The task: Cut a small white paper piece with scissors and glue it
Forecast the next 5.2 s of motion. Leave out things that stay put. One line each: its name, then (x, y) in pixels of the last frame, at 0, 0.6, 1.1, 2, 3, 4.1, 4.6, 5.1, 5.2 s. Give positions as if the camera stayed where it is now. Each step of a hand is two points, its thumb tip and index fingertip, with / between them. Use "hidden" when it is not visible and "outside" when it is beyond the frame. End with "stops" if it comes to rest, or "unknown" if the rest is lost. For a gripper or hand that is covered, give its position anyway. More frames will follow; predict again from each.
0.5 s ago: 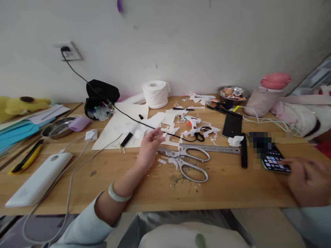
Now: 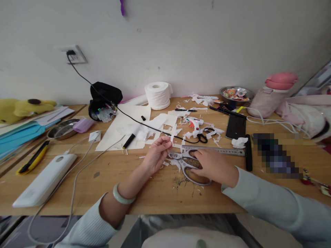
large silver scissors with white handles: (185, 161) (194, 147) (198, 142) (200, 139) (194, 143) stops
small white paper strip: hidden hidden hidden hidden hidden (186, 157) (183, 157) (184, 157) (180, 152)
jagged white paper scrap: (175, 163) (175, 163) (175, 163) (173, 154) (162, 157) (174, 166) hidden hidden hidden
left hand: (172, 144)/(168, 141) (169, 141)/(163, 136) (174, 146)/(169, 141) (168, 154)/(172, 149) (159, 142)/(163, 141) (172, 161)/(182, 164) (155, 146)/(162, 144) (180, 159)/(179, 157) (174, 155)/(174, 155)
right hand: (192, 170)/(193, 159) (194, 152)/(198, 153) (205, 144)/(194, 159) (203, 148)/(205, 147) (198, 153)/(201, 151) (183, 159)/(187, 155) (185, 157)/(192, 156) (185, 158)/(191, 157) (186, 155)/(191, 156)

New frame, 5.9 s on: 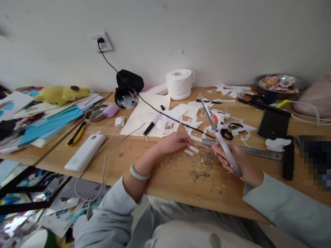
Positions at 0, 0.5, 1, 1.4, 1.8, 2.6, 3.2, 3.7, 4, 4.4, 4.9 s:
large silver scissors with white handles: (220, 139) (219, 139) (220, 139) (219, 139) (218, 139) (220, 138) (224, 137) (224, 144) (217, 152) stops
small white paper strip: (193, 149) (194, 151) (193, 151) (194, 151) (194, 150) (193, 147) (189, 129) (186, 122) (175, 118) (175, 121) (178, 128)
left hand: (189, 145)/(191, 147) (190, 146)/(190, 149) (187, 145)/(190, 145) (189, 147)/(191, 146) (189, 149)/(189, 149) (188, 144)/(189, 148) (187, 132)/(191, 131) (183, 125)/(185, 120) (175, 123)/(176, 115) (175, 127)/(177, 117) (179, 135)/(183, 126)
right hand: (211, 146)/(216, 152) (211, 147)/(213, 151) (210, 147)/(213, 151) (210, 148)/(213, 151) (209, 147)/(212, 151) (212, 145)/(216, 151) (215, 143)/(221, 153) (239, 148)/(214, 164) (226, 162)/(209, 166) (218, 157)/(207, 162) (211, 159)/(209, 165)

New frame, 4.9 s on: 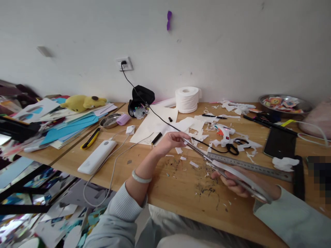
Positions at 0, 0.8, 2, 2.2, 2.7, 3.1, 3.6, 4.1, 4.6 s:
right hand: (216, 173)/(214, 179) (221, 175)/(214, 178) (217, 172)/(212, 178) (219, 177)/(214, 179) (221, 177)/(216, 180) (219, 175)/(216, 182) (217, 176)/(216, 184) stops

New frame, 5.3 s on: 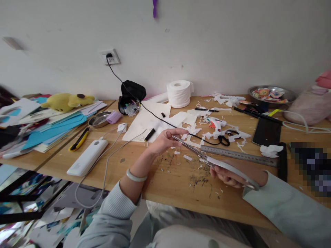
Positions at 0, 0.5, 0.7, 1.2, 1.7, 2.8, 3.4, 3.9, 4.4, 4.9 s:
large silver scissors with white handles: (212, 161) (214, 156) (215, 150) (217, 150) (212, 153) (211, 154) stops
small white paper strip: (183, 137) (170, 123) (174, 125) (180, 130) (175, 128) (180, 131) (181, 133) stops
left hand: (183, 146)/(187, 133) (169, 123)/(169, 122) (173, 128)/(172, 124) (180, 131)/(177, 128) (174, 126)/(171, 125) (181, 131)/(178, 126) (183, 134)/(178, 127) (183, 137)/(183, 130) (183, 138)/(179, 131) (183, 138)/(178, 131)
right hand: (210, 168)/(212, 176) (218, 162)/(209, 172) (216, 153)/(209, 163) (221, 154)/(205, 162) (205, 160)/(198, 166) (205, 162)/(196, 165) (204, 161)/(196, 165) (206, 169)/(200, 167) (210, 172)/(202, 167) (208, 169)/(202, 169)

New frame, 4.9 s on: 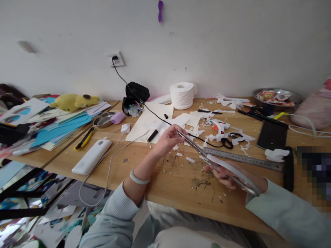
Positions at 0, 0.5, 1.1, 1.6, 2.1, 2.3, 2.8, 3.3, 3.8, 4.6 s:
left hand: (186, 140)/(181, 133) (185, 141)/(182, 134) (186, 142)/(184, 137) (187, 143)/(183, 137) (186, 146)/(184, 139) (185, 147)/(184, 139) (185, 144)/(184, 135) (185, 139)/(184, 136) (185, 137)/(184, 135) (186, 142)/(184, 141)

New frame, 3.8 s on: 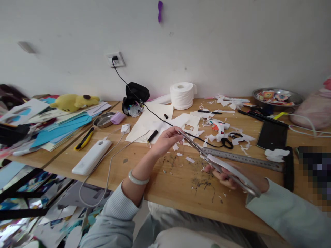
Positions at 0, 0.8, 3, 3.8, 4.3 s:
small white paper strip: (182, 135) (183, 139) (182, 143) (178, 141) hidden
left hand: (185, 137)/(184, 135) (186, 142)/(183, 141) (186, 147)/(183, 146) (183, 144)/(180, 143) (169, 134)/(170, 127)
right hand: (212, 170)/(206, 171) (211, 170)/(207, 175) (215, 178)/(209, 178) (219, 174)/(211, 177) (212, 164)/(213, 164)

